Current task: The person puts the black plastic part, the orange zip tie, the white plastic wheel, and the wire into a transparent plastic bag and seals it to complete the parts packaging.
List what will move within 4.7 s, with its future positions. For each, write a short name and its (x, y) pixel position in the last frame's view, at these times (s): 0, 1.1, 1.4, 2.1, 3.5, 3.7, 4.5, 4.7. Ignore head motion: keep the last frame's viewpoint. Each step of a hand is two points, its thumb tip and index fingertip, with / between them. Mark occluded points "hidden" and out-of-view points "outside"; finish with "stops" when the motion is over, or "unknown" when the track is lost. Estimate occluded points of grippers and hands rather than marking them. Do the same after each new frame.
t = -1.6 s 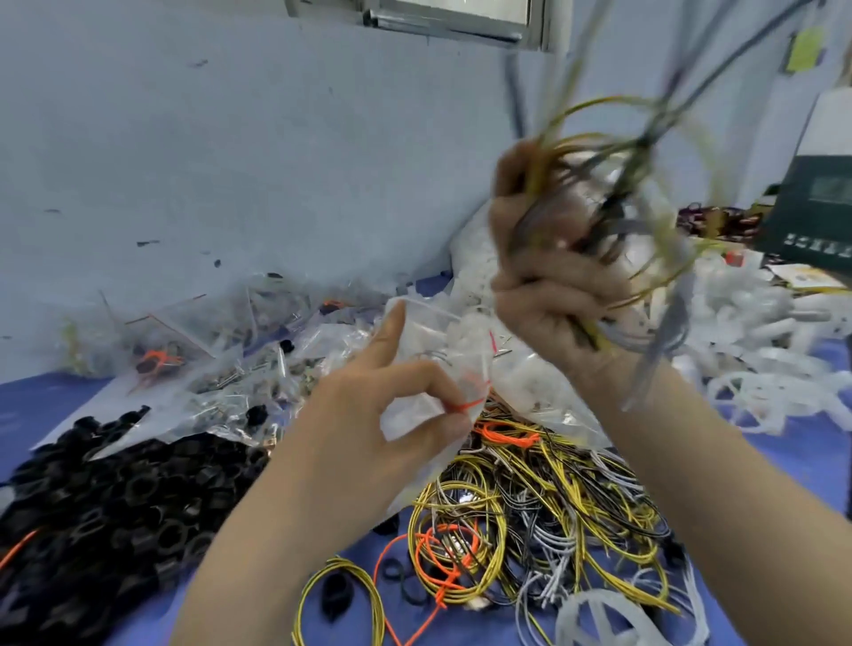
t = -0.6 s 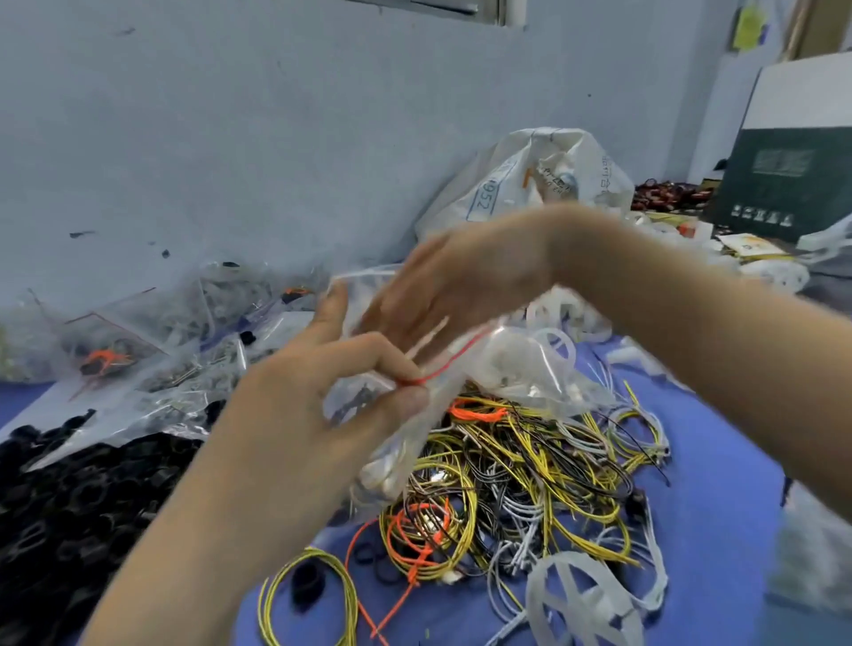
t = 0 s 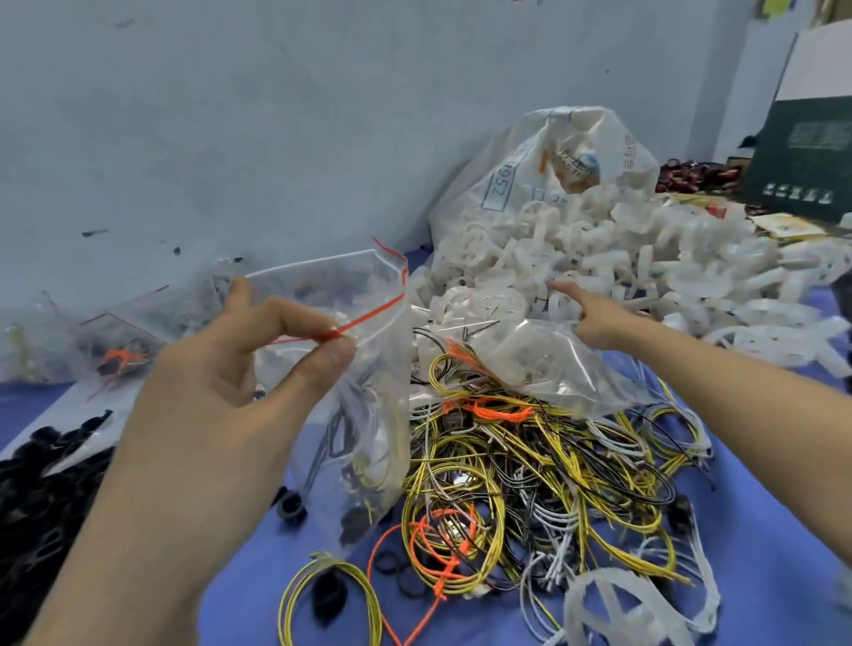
clear zip bag with red seal: (349, 400) (403, 407) (385, 389) (377, 400) (375, 406) (383, 413) (410, 452) (401, 436)
bundle of yellow, grey and black wires: (357, 446) (393, 456) (380, 455) hidden hidden hidden hidden hidden
pair of white plastic wheels: hidden (451, 227) (458, 277) (385, 301) (384, 454) (392, 457) (404, 486) (398, 478)
left hand: (346, 354)/(348, 338) (425, 387)/(424, 371) (447, 396)/(427, 369) (417, 371)/(417, 370) (278, 363)/(282, 329) (303, 384)/(293, 317) (389, 380)/(378, 396) (391, 357)/(370, 384)
right hand: (581, 326)/(547, 284) (483, 189)/(452, 186) (467, 201)/(427, 214) (401, 269)/(372, 226) (473, 271)/(458, 256) (480, 272)/(451, 225) (375, 375)/(361, 363) (380, 381)/(377, 374)

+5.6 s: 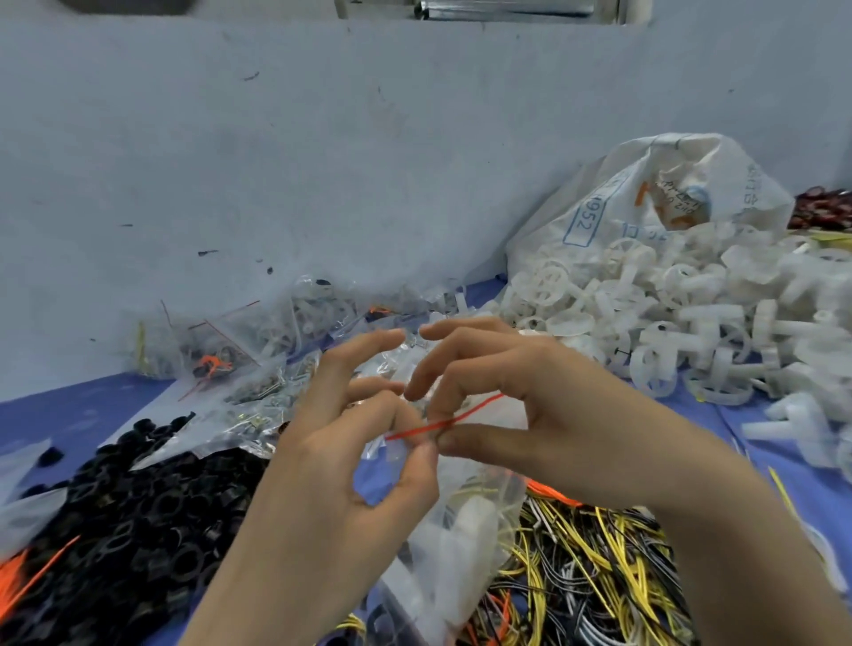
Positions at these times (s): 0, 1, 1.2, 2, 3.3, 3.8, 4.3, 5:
clear zip bag with red seal: (455, 519) (436, 522) (436, 522) (433, 515) (395, 494) (419, 522) (411, 523) (401, 490)
bundle of yellow, grey and black wires: hidden hidden hidden hidden (438, 513) (446, 520) (443, 524) (431, 484)
pair of white plastic wheels: (446, 562) (421, 579) (424, 579) (425, 572) (401, 553) (413, 577) (408, 580) (413, 550)
left hand: (434, 437)/(431, 454) (437, 443)/(429, 467) (433, 444)/(432, 463) (414, 434)/(400, 467) (347, 417)/(296, 474) (428, 423)/(407, 457) (375, 434)/(357, 469) (300, 409)/(308, 427)
right hand: (425, 448)/(428, 443) (422, 450)/(419, 442) (417, 439)/(413, 438) (444, 410)/(447, 405) (483, 380)/(504, 392) (403, 424)/(414, 442) (478, 413)/(508, 453) (420, 441)/(447, 471)

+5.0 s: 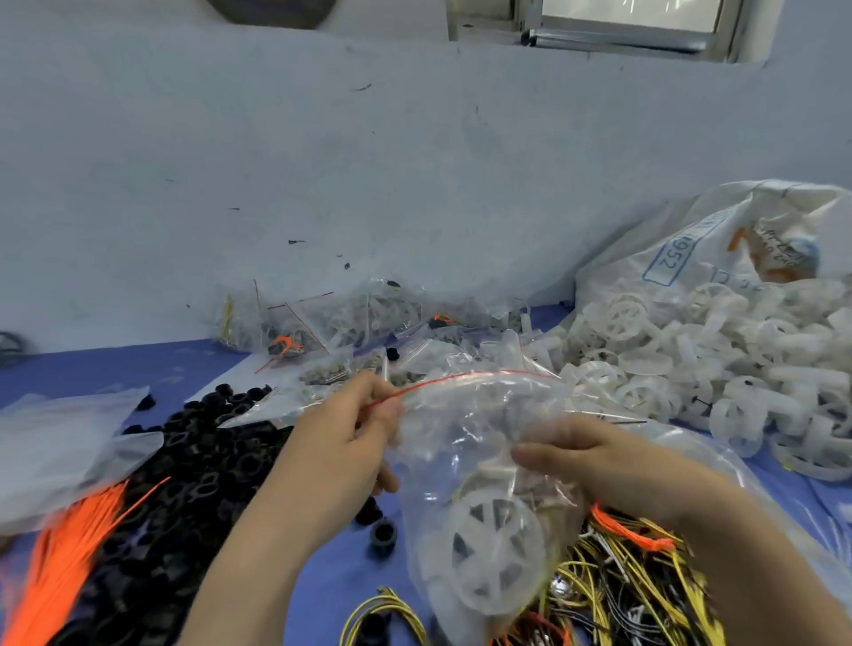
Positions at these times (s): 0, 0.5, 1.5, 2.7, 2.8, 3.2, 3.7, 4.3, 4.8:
clear zip bag with red seal: (482, 493) (421, 190) hidden hidden hidden hidden hidden hidden hidden
bundle of yellow, grey and black wires: (513, 493) (387, 217) hidden hidden hidden hidden hidden hidden hidden
pair of white plastic wheels: (490, 553) (362, 233) hidden hidden hidden hidden hidden hidden hidden
clear zip bag: (113, 459) (113, 459) (57, 472) (109, 405) (184, 375) (277, 515) (323, 536) (326, 541) (327, 546)
black plastic ring part: (382, 537) (382, 537) (382, 537) (400, 538) (402, 523) (385, 570) (361, 592) hidden hidden
left hand: (394, 399)/(401, 416) (288, 405)/(301, 421) (68, 498)/(80, 484) (84, 379)/(99, 366) (170, 376)/(177, 338) (325, 602)/(342, 574) (300, 614)/(294, 632) (305, 622)/outside (264, 612)/(265, 638)
right hand: (508, 449)/(524, 484) (505, 122)/(491, 152) (316, 587)/(326, 544) (340, 567)/(353, 534) (342, 551)/(351, 531) (348, 574)/(355, 602) (331, 583)/(347, 630) (367, 579)/(372, 610) (361, 578)/(364, 611)

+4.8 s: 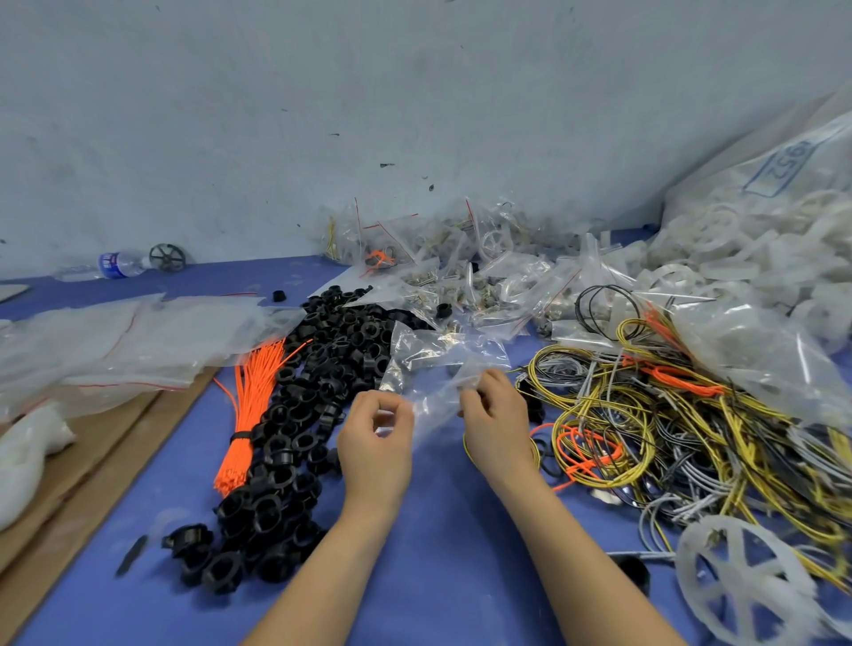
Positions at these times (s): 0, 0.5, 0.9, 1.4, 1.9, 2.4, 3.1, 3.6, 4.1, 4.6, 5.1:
clear zip bag: (442, 370) (425, 365) (416, 360) (401, 374) (393, 363) (394, 361) (406, 363) (395, 369) (365, 375) (374, 394) (374, 395)
black plastic ring part: hidden (509, 393) (427, 399) (433, 428) (418, 410) (424, 413) (439, 423) hidden hidden hidden hidden
small bag of metal hardware: hidden hidden hidden hidden (490, 321) (529, 293) (459, 316) (454, 375) (447, 393) (462, 412) (461, 413)
left hand: (401, 405)/(406, 414) (421, 426)/(420, 424) (423, 420)/(420, 419) (416, 402)/(417, 407) (406, 401)/(403, 409) (407, 401)/(408, 402) (426, 403)/(429, 399) (424, 412)/(428, 408) (439, 401)/(440, 397) (448, 407)/(444, 403) (439, 410)/(441, 407)
right hand: (466, 393)/(468, 413) (490, 377)/(494, 388) (431, 400)/(418, 393) (514, 318)/(503, 323) (502, 332)/(497, 343) (542, 251)/(536, 245) (486, 281)/(484, 270) (507, 359)/(500, 343) (462, 414)/(437, 433) (540, 341)/(516, 348) (572, 380)/(550, 369)

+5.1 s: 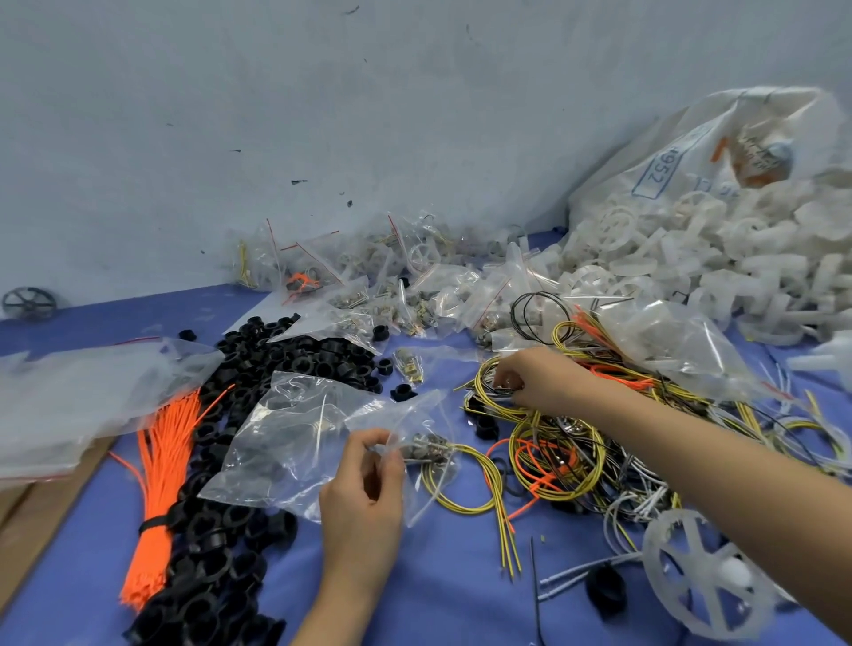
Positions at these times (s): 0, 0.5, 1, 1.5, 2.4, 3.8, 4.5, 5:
clear zip bag: (319, 446) (320, 445) (319, 449) (318, 446) (314, 440) (310, 444) (378, 409) (455, 459)
coiled grey and black wires: (506, 384) (502, 384) (551, 318) (602, 343) (479, 401) (427, 501) hidden hidden
coiled yellow wire: (463, 480) (463, 480) (463, 480) (463, 480) (463, 480) (459, 490) (374, 416) (408, 432)
left hand: (395, 451)/(395, 446) (393, 446)/(398, 448) (391, 446)/(396, 452) (392, 445)/(398, 451) (355, 440)/(362, 437) (389, 446)/(394, 409) (435, 459)/(444, 413) (426, 460)/(381, 385)
right hand: (519, 390)/(497, 382) (512, 390)/(504, 386) (530, 291)/(529, 304) (573, 306)/(541, 285) (471, 436)/(473, 433) (430, 472)/(412, 481) (492, 474)/(476, 463) (405, 418)/(393, 399)

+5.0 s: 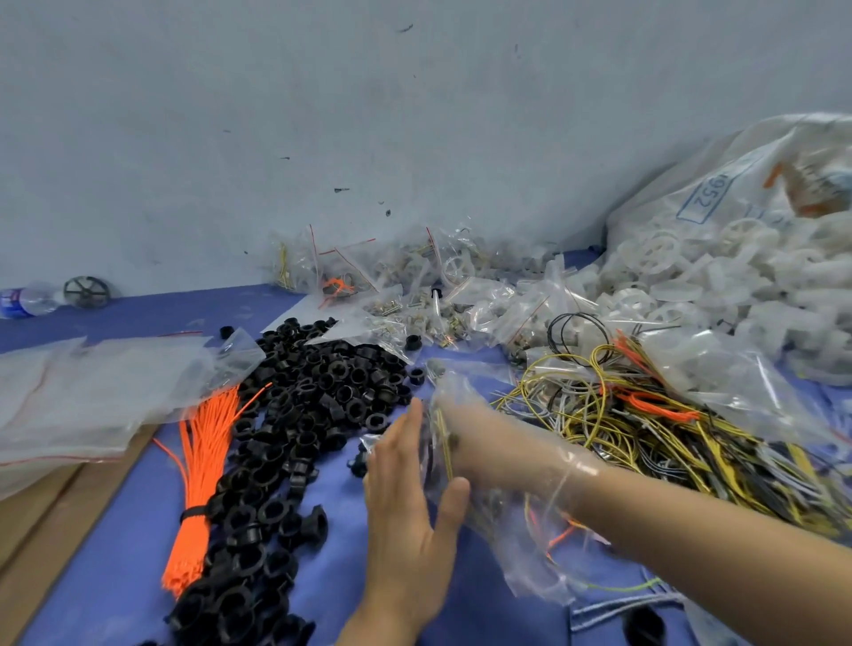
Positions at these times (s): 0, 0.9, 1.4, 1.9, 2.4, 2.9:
clear zip bag: (493, 480) hidden hidden hidden (439, 454) (448, 463)
coiled yellow wire: (443, 446) hidden hidden hidden (450, 453) (461, 455)
pair of white plastic wheels: hidden outside (848, 431) (720, 449) (542, 475) (513, 524)

